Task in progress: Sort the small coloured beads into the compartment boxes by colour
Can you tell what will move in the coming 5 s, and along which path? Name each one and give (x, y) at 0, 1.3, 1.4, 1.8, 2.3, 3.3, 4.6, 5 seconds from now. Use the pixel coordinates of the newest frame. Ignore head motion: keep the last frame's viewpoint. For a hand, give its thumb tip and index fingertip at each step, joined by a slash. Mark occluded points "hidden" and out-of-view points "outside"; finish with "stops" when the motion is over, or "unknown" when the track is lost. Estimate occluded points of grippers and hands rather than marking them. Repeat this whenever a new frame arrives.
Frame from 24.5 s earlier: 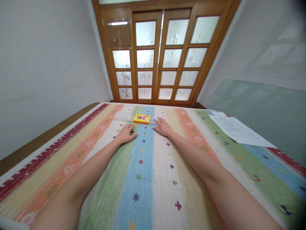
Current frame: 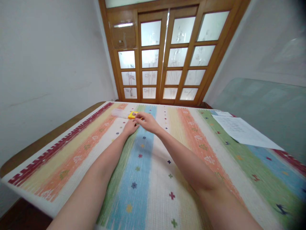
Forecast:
right hand: (137, 122)/(136, 123) (162, 135)/(160, 129) (166, 136)/(164, 131) (168, 138)/(167, 132) (163, 141)/(163, 135) stops

